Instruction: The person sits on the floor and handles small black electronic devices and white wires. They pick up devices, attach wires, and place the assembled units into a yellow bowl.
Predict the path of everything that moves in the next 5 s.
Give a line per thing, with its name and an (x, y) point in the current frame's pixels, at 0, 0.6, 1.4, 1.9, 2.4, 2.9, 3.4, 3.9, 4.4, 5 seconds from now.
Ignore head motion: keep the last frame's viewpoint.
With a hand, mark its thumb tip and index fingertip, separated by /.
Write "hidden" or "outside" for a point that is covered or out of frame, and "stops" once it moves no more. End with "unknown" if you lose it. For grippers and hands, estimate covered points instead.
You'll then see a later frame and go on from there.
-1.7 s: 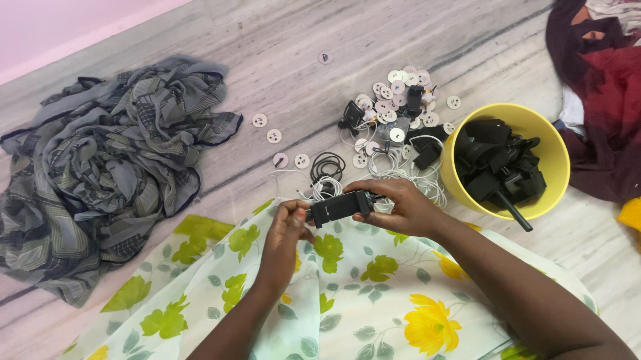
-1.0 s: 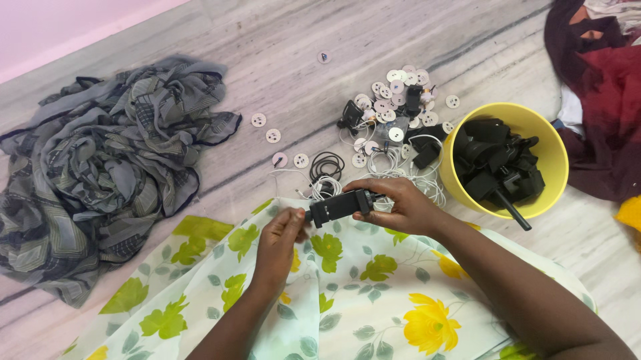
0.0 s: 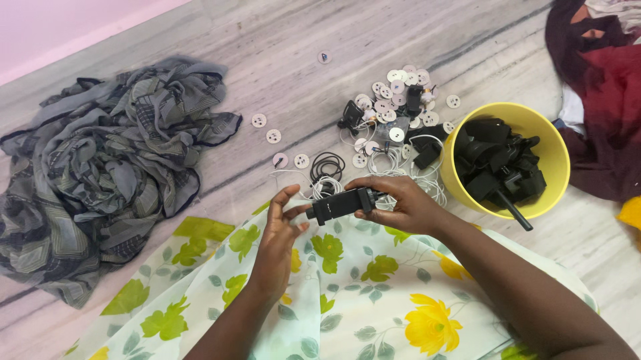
black phone clamp: (342, 205) (346, 215) (475, 138) hidden hidden hidden hidden hidden hidden hidden
tangle of white wires: (416, 177) (416, 177) (416, 177) (376, 188) (376, 191) (304, 156) (303, 187) stops
black buckle mount with thumbscrew: (351, 115) (351, 115) (351, 115) (351, 115) (351, 115) (351, 115) (351, 115) (351, 115) (344, 124) (314, 177)
left hand: (301, 224)/(296, 197) (316, 231)/(316, 237) (328, 281)/(326, 264) (323, 281)/(322, 261) (328, 269)/(331, 256) (322, 269)/(322, 255) (320, 268)/(323, 253) (321, 270)/(322, 254) (322, 267)/(321, 256) (337, 250)/(326, 232)
right hand: (357, 218)/(348, 190) (363, 226)/(352, 202) (469, 152)/(471, 125) (410, 210)/(387, 176) (413, 190)/(391, 171) (332, 169)/(312, 126) (374, 139)/(377, 115) (403, 134)/(418, 117) (343, 131)/(343, 117) (355, 181)/(345, 170)

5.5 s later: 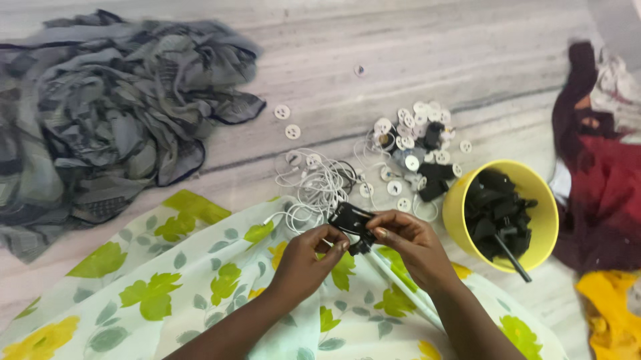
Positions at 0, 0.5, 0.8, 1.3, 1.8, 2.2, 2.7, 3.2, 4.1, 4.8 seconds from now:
black buckle mount with thumbscrew: (353, 223) (359, 227) (365, 240) (374, 227) (358, 245) (355, 245) (354, 244) (363, 227) (370, 221) (371, 221)
left hand: (345, 247)/(342, 243) (353, 259)/(358, 264) (354, 267)/(348, 253) (358, 264)/(354, 246) (351, 266)/(336, 255) (349, 261)/(333, 256) (334, 251)/(321, 262) (312, 224)/(324, 233) (333, 251)/(336, 238) (337, 241)/(335, 231)
right hand: (380, 234)/(372, 228) (379, 222)/(374, 208) (369, 229)/(365, 235) (377, 223)/(369, 237) (359, 236)/(352, 254) (357, 238)/(348, 258) (353, 244)/(344, 257) (363, 235)/(353, 231) (376, 222)/(364, 222) (375, 220)/(361, 223)

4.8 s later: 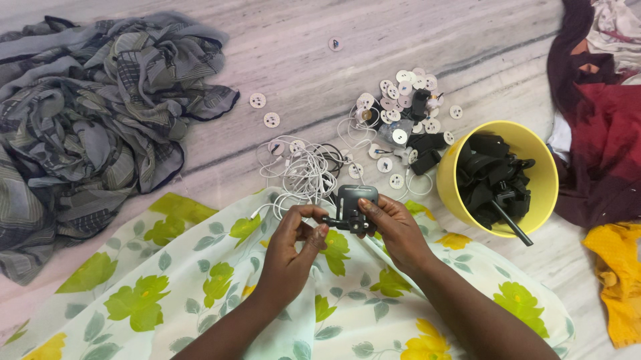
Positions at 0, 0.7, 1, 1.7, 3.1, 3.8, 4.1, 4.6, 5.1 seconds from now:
left hand: (325, 232)/(323, 221) (324, 233)/(326, 220) (309, 217)/(321, 222) (316, 223)/(323, 242) (326, 230)/(324, 241) (327, 227)/(325, 245) (324, 242)/(301, 203) (309, 220)/(312, 210) (321, 224)/(322, 233)

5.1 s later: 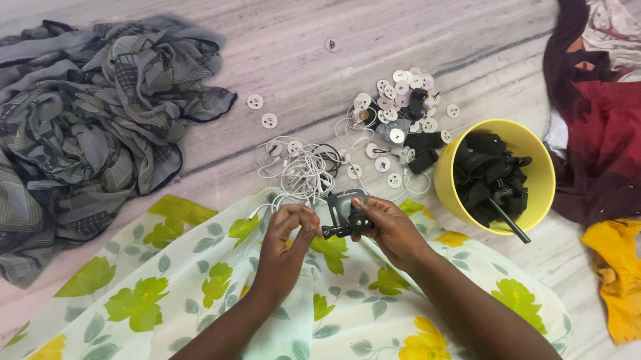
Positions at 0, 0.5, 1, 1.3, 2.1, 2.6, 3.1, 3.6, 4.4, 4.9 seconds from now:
black buckle mount with thumbscrew: (348, 212) (347, 212) (346, 214) (346, 214) (346, 214) (347, 213) (348, 211) (349, 219) (550, 174) (545, 191)
left hand: (319, 223)/(321, 232) (326, 242)/(322, 225) (335, 246)/(331, 237) (334, 248)/(323, 224) (334, 239)/(325, 238) (334, 238)/(329, 252) (337, 247)/(330, 238) (343, 262)/(337, 250) (332, 251)/(329, 229) (335, 255)/(334, 237)
right hand: (358, 202)/(351, 213) (357, 202)/(353, 214) (357, 202)/(349, 215) (357, 203)/(350, 214) (357, 203)/(348, 214) (358, 201)/(348, 213) (359, 201)/(346, 208) (356, 206)/(344, 211) (618, 136)/(632, 159) (392, 151)/(402, 137)

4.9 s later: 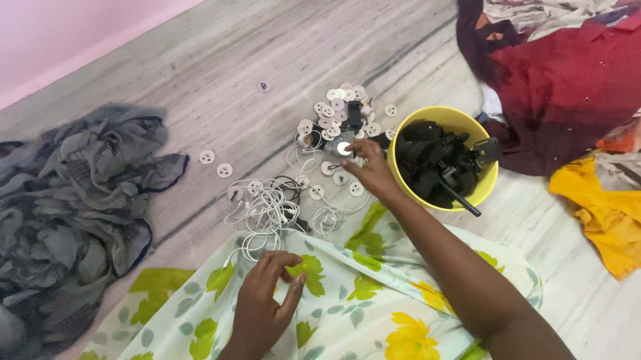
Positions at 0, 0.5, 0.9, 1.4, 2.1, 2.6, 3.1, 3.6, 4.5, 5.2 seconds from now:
black strap: (379, 142) (379, 142) (379, 142) (365, 146) (352, 167) (386, 165) (371, 165) (316, 242) (332, 245) (284, 242)
small black plastic block: (372, 167) (374, 167) (352, 191) stops
left hand: (302, 280)/(296, 263) (309, 285)/(306, 267) (308, 284)/(304, 266) (311, 283)/(309, 264) (313, 292)/(312, 276) (311, 291)/(312, 273) (318, 286)/(318, 268) (313, 283)/(290, 235) (316, 322)/(330, 293) (279, 260)/(246, 235)
right hand: (343, 164)/(349, 148) (351, 183)/(378, 163) (319, 199)/(328, 172) (361, 154)/(373, 128) (345, 170)/(351, 167) (398, 133)/(396, 134) (366, 152)/(364, 141) (321, 317)/(304, 318) (389, 144)/(398, 132) (318, 260)/(304, 248)

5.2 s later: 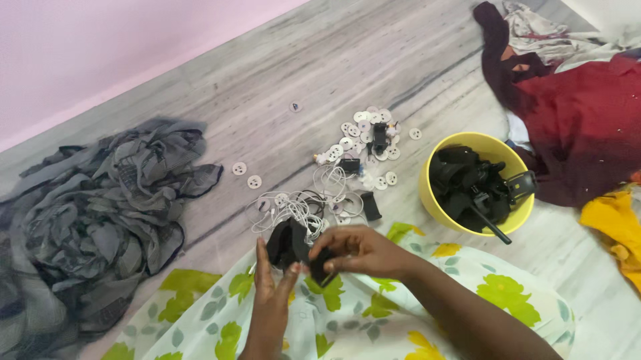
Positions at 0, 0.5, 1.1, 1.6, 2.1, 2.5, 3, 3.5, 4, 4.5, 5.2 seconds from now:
black strap: (295, 248) (346, 261) (251, 266) (332, 238) (262, 250) (315, 266) (327, 252) (300, 270) (310, 259) (320, 223) (474, 187)
left hand: (291, 269)/(262, 245) (352, 333)/(362, 342) (185, 264)/(189, 222) (316, 281)/(331, 294) (220, 285)/(247, 225) (320, 297)/(300, 242) (334, 314)/(345, 332) (255, 253)/(265, 220) (307, 281)/(307, 251) (285, 275)/(302, 256) (289, 284)/(302, 283)
right hand: (329, 269)/(315, 257) (355, 203)/(351, 179) (325, 296)/(281, 268) (371, 199)/(358, 154) (324, 265)/(301, 217) (325, 271)/(300, 230) (352, 222)/(337, 165) (323, 279)/(295, 233) (335, 265)/(302, 212) (335, 239)/(317, 192) (489, 200)/(482, 169)

